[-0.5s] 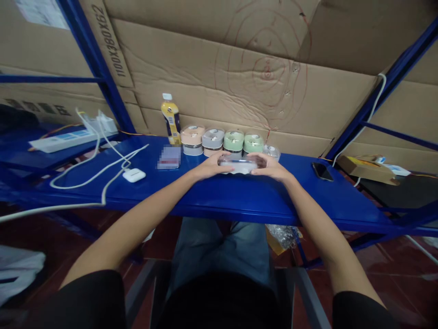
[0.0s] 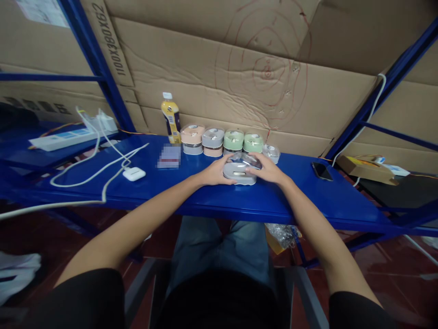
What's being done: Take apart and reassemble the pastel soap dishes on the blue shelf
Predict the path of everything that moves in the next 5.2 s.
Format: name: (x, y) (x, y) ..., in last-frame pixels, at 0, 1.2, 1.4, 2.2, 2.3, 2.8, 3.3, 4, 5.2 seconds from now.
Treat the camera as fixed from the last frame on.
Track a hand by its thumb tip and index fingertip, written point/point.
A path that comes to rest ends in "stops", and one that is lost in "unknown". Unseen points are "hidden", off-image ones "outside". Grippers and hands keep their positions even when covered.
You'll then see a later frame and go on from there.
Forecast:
clear soap dish lid: (245, 162) (265, 170) (269, 165) (242, 170) (242, 170) (242, 169) (243, 170) (290, 154) (289, 154)
gray slotted soap dish body: (237, 172) (215, 160) (222, 155) (240, 175) (240, 175) (241, 175) (243, 175) (289, 160) (288, 159)
clear soap dish lid: (271, 152) (271, 152) (271, 152) (271, 152) (271, 152) (271, 152) (271, 152) (271, 152) (254, 171)
gray slotted soap dish body: (271, 156) (271, 156) (271, 156) (271, 156) (271, 156) (271, 156) (271, 156) (271, 156) (253, 178)
left hand: (237, 184)/(237, 157) (215, 170)/(213, 158) (222, 166)/(218, 151) (238, 187)/(237, 155) (237, 187)/(237, 156) (237, 187)/(235, 157) (237, 186)/(235, 158) (236, 182)/(236, 164) (239, 190)/(237, 158)
right hand: (244, 171)/(245, 155) (267, 183)/(264, 165) (266, 173)/(267, 159) (239, 183)/(234, 164) (240, 184)/(234, 164) (241, 182)/(237, 164) (242, 181)/(238, 163) (287, 155)/(295, 154) (247, 181)/(248, 158)

